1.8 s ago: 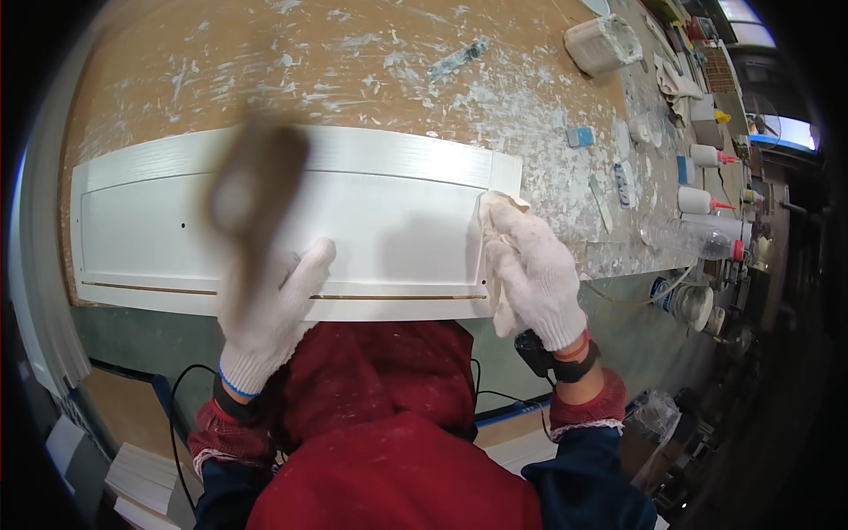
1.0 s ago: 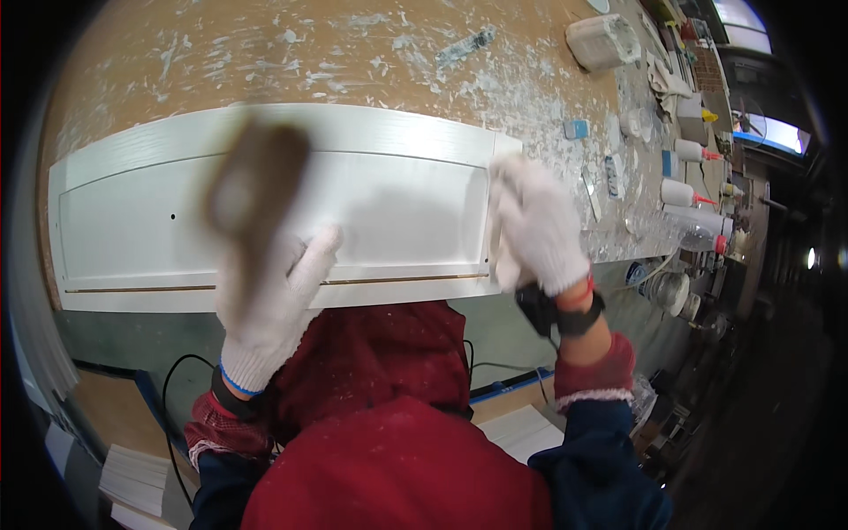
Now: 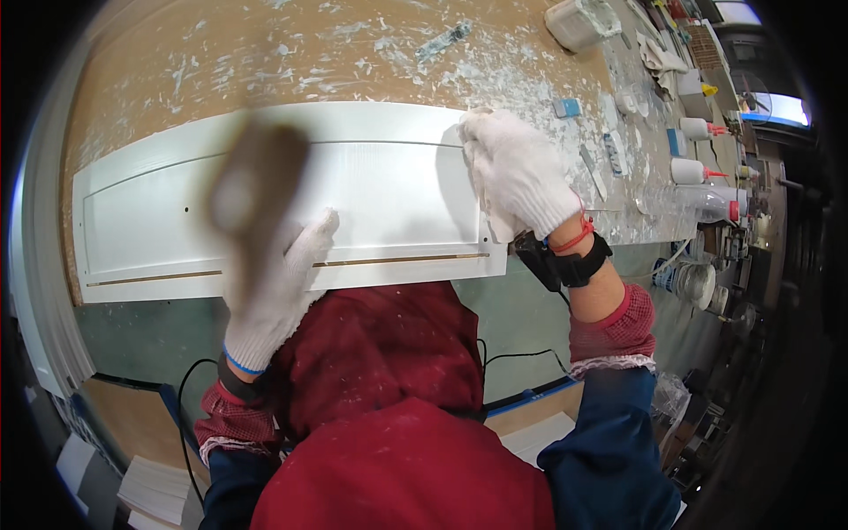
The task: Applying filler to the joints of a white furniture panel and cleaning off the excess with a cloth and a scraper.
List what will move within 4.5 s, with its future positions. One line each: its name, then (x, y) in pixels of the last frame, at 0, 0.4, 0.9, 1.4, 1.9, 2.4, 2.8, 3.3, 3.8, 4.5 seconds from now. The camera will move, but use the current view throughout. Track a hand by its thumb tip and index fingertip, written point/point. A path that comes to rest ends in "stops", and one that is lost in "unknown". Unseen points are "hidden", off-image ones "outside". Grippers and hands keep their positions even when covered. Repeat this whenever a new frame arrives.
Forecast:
off-white cloth: (488, 185) (490, 141) outside outside stops
metal scraper blade: (444, 41) (444, 41) (444, 41) (433, 52) (439, 57) (488, 148) stops
left hand: (316, 267)/(322, 220) (312, 261)/(324, 220) (304, 268)/(316, 231) (305, 283)/(319, 240) (311, 270)/(322, 240) (308, 264)/(322, 231) (306, 272)/(317, 233) (300, 275)/(315, 232) (305, 273)/(314, 232) (306, 270)/(316, 229)
right hand: (467, 139)/(470, 132) (476, 101)/(481, 102) outside (455, 45)/(440, 24) (456, 58)/(452, 47) (510, 162)/(491, 136) (505, 161)/(489, 142) (513, 164)/(490, 140) (509, 164)/(490, 147) (506, 161)/(491, 147)

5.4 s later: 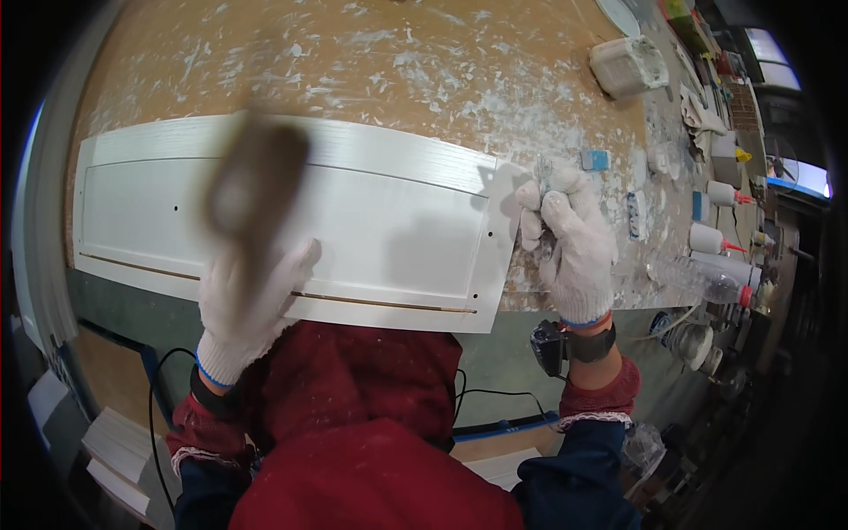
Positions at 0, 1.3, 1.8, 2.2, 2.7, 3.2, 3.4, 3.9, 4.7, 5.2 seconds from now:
white furniture panel: (298, 223) (254, 214) (254, 214) (254, 214) (254, 214) (254, 214) (254, 214) (287, 211) stops
metal scraper blade: (546, 192) (458, 279) (448, 324) (437, 340) (427, 312) (451, 283) (517, 214) (519, 195) (515, 194) (509, 198)
left hand: (287, 280)/(305, 246) (421, 337)/(419, 335) (388, 333)/(389, 329) (406, 338)/(393, 344) (346, 289)/(343, 298) (323, 283)/(308, 301) (299, 284)/(288, 301) (302, 287)/(297, 262) (338, 325)/(326, 267) (336, 327)/(322, 268)
right hand: (557, 191)/(537, 173) (504, 237)/(485, 192) (493, 312)/(468, 277) (455, 360)/(419, 324) (442, 340)/(415, 293) (476, 304)/(446, 262) (538, 243)/(523, 204) (537, 218)/(520, 181) (532, 221)/(513, 180) (531, 221)/(508, 184)

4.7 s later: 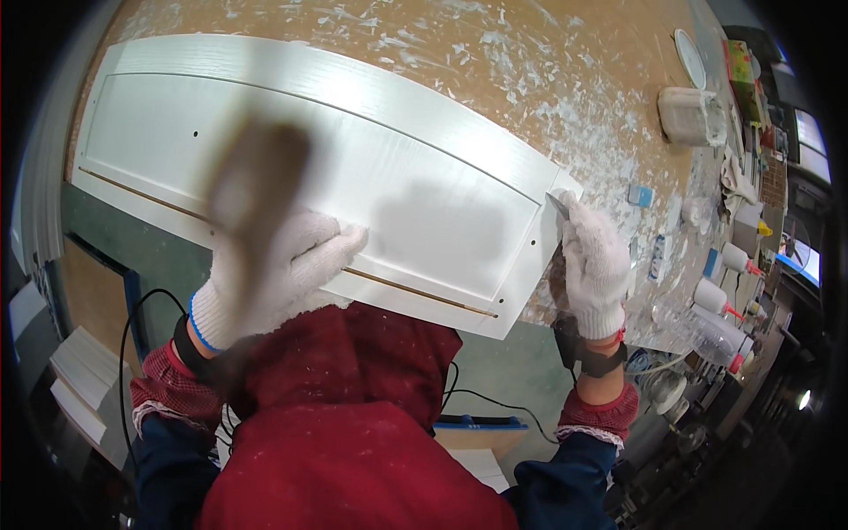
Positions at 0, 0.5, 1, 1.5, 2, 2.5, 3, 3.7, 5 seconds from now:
white furniture panel: (318, 170) (315, 170) (318, 170) (314, 171) (314, 168) (314, 171) (283, 158) (287, 157) (377, 106)
metal scraper blade: (559, 205) (553, 208) (555, 207) (555, 204) (560, 204) (550, 208) (566, 205) (590, 241) (585, 355)
left hand: (351, 301)/(350, 235) (349, 303)/(345, 234) (352, 301)/(346, 233) (351, 303)/(347, 234) (349, 300)/(345, 234) (349, 302)/(343, 236) (345, 289)/(355, 233) (229, 241)/(208, 194) (274, 4)/(261, 1)
right hand: (567, 236)/(563, 192) (568, 236)/(557, 195) (569, 238)/(556, 196) (569, 234)/(557, 193) (570, 233)/(558, 196) (569, 234)/(553, 196) (571, 239)/(557, 204) (587, 260)/(584, 234) (581, 364)/(582, 344)

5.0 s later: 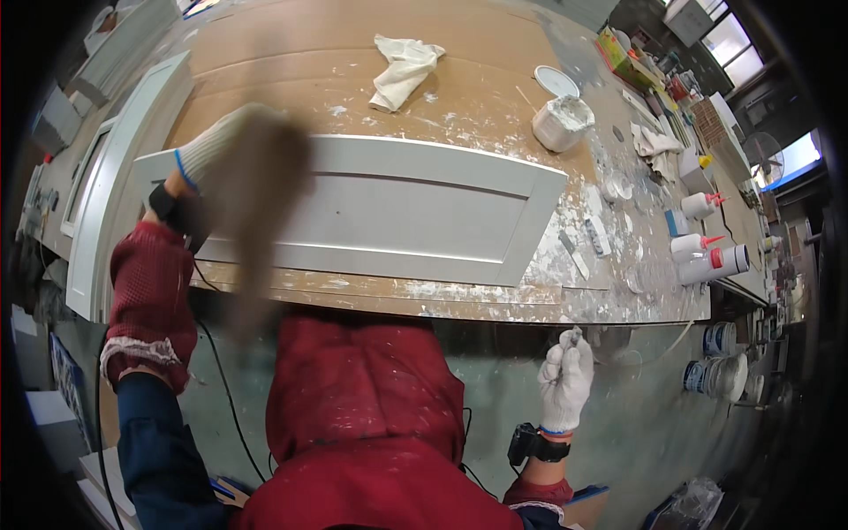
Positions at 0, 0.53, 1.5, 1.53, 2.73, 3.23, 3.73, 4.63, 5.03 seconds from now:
white furniture panel: (351, 212) (350, 216) (343, 242) (343, 242) (349, 233) (346, 229) (349, 238) (330, 243) (322, 235)
metal scraper blade: (574, 338) (555, 323) (505, 269) (504, 278) (488, 272) (538, 283) (563, 263) (493, 197) (363, 178)
left hand: (288, 158)/(279, 158) (300, 254)/(311, 206) (280, 285)/(286, 249) (279, 285)/(286, 250) (296, 289)/(294, 246) (317, 286)/(307, 237) (312, 297)/(304, 250) (320, 314)/(308, 267) (314, 300)/(303, 272)
right hand: (573, 345)/(567, 332) (552, 328)/(546, 319) (523, 261)/(510, 251) (520, 269)/(508, 259) (479, 291)/(482, 273) (524, 294)/(532, 280) (553, 276)/(562, 265) (497, 214)/(499, 208) (365, 196)/(370, 188)

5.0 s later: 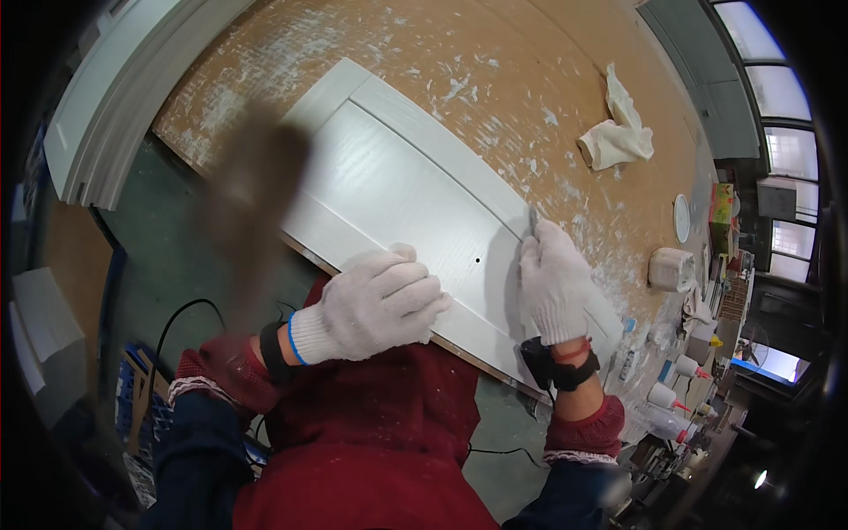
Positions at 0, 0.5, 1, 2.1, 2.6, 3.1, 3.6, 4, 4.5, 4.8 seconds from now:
white furniture panel: (444, 232) (432, 226) (429, 223) (457, 216) (472, 208) (467, 211) (447, 217) (457, 209) (459, 240) (459, 240)
metal scraper blade: (534, 220) (537, 216) (425, 286) (290, 138) (270, 177) (400, 49) (359, 59) (376, 138) (403, 255) (518, 328)
left hand: (421, 325)/(438, 302) (254, 235)/(244, 212) (302, 248)/(277, 199) (488, 341)/(506, 308) (492, 345)/(516, 316) (487, 330)/(512, 309) (485, 341)/(511, 311) (487, 349)/(488, 326) (369, 367)/(368, 342) (370, 314)/(377, 271)
right hand: (526, 241)/(531, 232) (537, 237)/(537, 219) (448, 317)/(434, 291) (321, 158)/(312, 141) (305, 197)/(275, 178) (403, 67)/(409, 59) (370, 81)/(372, 76) (327, 306)/(321, 298) (408, 283)/(414, 269) (503, 349)/(519, 327)

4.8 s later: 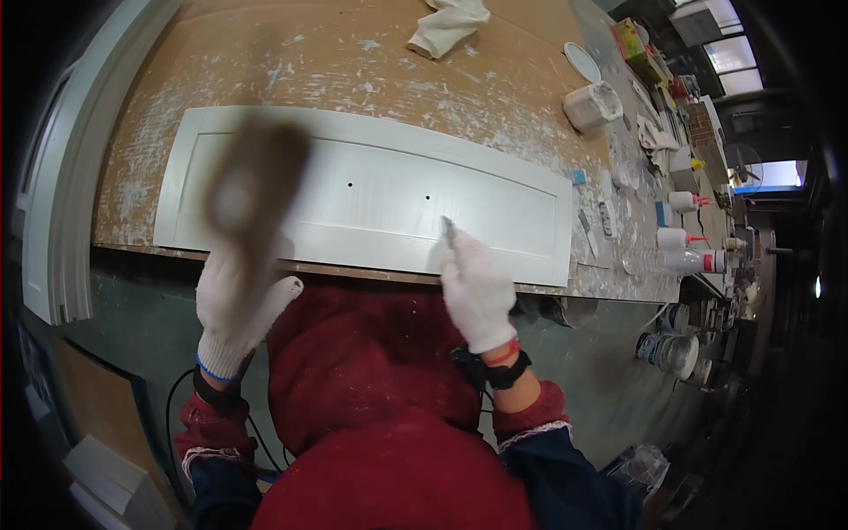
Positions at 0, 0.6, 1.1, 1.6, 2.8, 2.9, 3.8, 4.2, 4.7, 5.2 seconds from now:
white furniture panel: (368, 192) (374, 203) (336, 215) (363, 215) (352, 215) (351, 217) (353, 207) (346, 210) stops
metal scraper blade: (449, 232) (585, 233) (502, 157) (228, 157) (180, 212) (186, 201) (196, 153) (214, 169) (216, 175) (212, 182)
left hand: (288, 282)/(271, 242) (357, 292)/(355, 234) (371, 271)/(381, 239) (393, 273)/(399, 238) (409, 276)/(419, 238) (404, 274)/(413, 237) (418, 259)/(418, 228) (397, 272)/(401, 232) stops
right hand: (446, 259)/(449, 231) (569, 264)/(572, 253) (501, 177)/(507, 169) (248, 186)/(246, 170) (203, 222)/(190, 216) (202, 200)/(195, 192) (206, 160)/(208, 150) (231, 173)/(222, 164) (238, 180)/(222, 171) (229, 185)/(218, 178)

